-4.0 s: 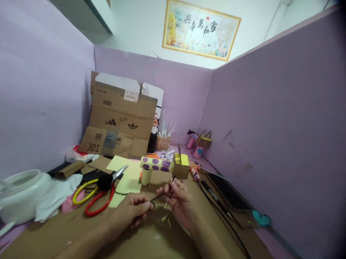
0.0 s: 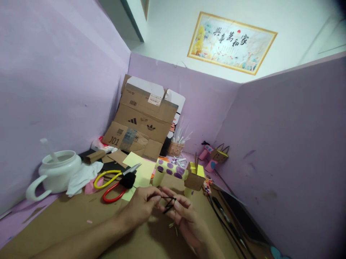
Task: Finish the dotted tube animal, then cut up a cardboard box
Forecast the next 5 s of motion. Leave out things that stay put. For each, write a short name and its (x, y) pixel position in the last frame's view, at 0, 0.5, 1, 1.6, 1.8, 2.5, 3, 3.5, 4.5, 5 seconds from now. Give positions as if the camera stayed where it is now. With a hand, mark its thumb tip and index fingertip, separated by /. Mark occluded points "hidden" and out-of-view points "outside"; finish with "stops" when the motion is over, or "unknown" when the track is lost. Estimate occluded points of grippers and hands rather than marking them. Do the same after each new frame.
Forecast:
black yarn ball: (128, 180) (139, 184) (138, 185) (142, 185) (143, 184) (145, 190) (146, 193) hidden hidden (156, 195)
left hand: (161, 197)/(166, 201) (162, 208)/(163, 217) (159, 214)/(160, 221) (160, 205)/(163, 211) (160, 200)/(162, 208) (161, 211)/(162, 220) (161, 213)/(162, 221) (160, 205)/(162, 212) (160, 201)/(165, 206) (159, 211)/(156, 221)
right hand: (175, 203)/(173, 202) (183, 196)/(181, 194) (169, 202)/(169, 203) (162, 211)/(161, 213) (164, 212)/(164, 214) (181, 198)/(176, 196) (169, 201)/(167, 203) (162, 208)/(161, 211) (178, 199)/(171, 192) (178, 197)/(174, 194)

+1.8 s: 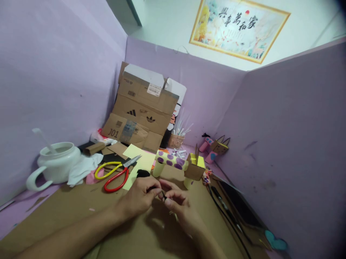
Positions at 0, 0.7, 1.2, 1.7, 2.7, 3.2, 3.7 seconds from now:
black yarn ball: (143, 174) (145, 180) (146, 183) hidden hidden (156, 185) (160, 184)
black yarn strand bundle (tassel): (164, 196) (172, 190) (167, 191) (163, 193) (171, 193) (172, 189) (164, 193)
left hand: (160, 189)/(162, 197) (161, 200)/(162, 208) (161, 202)/(162, 209) (160, 194)/(162, 201) (160, 190)/(165, 195) (159, 200)/(157, 209) (159, 195)/(160, 201)
right hand: (164, 201)/(164, 202) (181, 188)/(176, 185) (168, 190)/(167, 192) (162, 197)/(161, 199) (178, 189)/(171, 182) (178, 186)/(174, 184) (164, 195)/(162, 197)

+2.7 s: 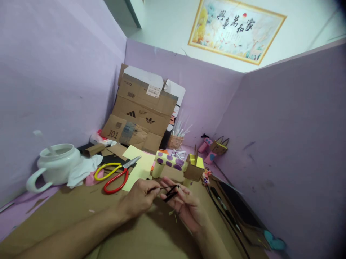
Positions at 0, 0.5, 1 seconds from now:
black yarn strand bundle (tassel): (171, 194) (172, 190) (163, 194)
left hand: (160, 191)/(165, 196) (159, 201)/(156, 210) (159, 195)/(160, 202)
right hand: (178, 189)/(170, 182) (177, 187)/(174, 184) (164, 195)/(162, 198)

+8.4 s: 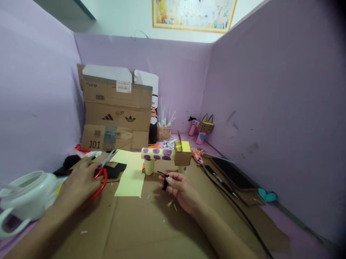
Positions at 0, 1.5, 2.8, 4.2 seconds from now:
black yarn strand bundle (tassel): (165, 183) (163, 198) (162, 206) (164, 203)
left hand: (100, 176)/(103, 166) (156, 194)/(165, 187) (165, 209)/(173, 202) (156, 192)/(163, 201)
right hand: (166, 179)/(166, 177) (158, 194)/(162, 189) (158, 208)/(151, 179) (157, 198)/(159, 200)

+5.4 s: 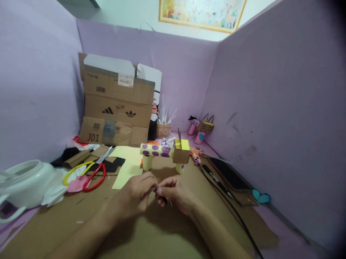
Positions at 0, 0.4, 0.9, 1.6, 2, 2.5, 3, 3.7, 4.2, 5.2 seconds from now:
black yarn strand bundle (tassel): (161, 197) (162, 196) (161, 190) (164, 185) (165, 189) (158, 184) (166, 189) (157, 186) (165, 188) (157, 190)
left hand: (151, 188)/(157, 194) (154, 184)/(159, 192) (153, 182)/(153, 185) (150, 182)/(152, 187) (150, 193)/(157, 196) (154, 183)/(153, 188) (149, 195)/(157, 194) (155, 187)/(152, 191) (145, 196)/(155, 193) unknown
right hand: (156, 192)/(156, 193) (156, 188)/(157, 190) (157, 187)/(159, 190) (160, 180)/(161, 183) (158, 189)/(156, 196) (157, 185)/(156, 188) (160, 190)/(159, 198) (156, 186)/(155, 190) (159, 189)/(158, 196) (154, 191)/(148, 193)

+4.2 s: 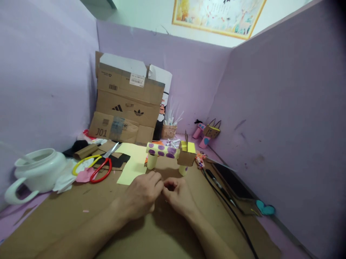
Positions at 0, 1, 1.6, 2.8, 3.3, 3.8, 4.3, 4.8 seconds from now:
black yarn strand bundle (tassel): (169, 187) (162, 189) (163, 188) (159, 193) (150, 188) (150, 192) (151, 197) (153, 193)
right hand: (163, 187)/(162, 194) (159, 189)/(153, 190) (159, 187)/(155, 188) (156, 187)/(157, 189) (175, 169)/(175, 172) (165, 179)/(165, 181) (157, 185)/(156, 181) (160, 181)/(159, 186)

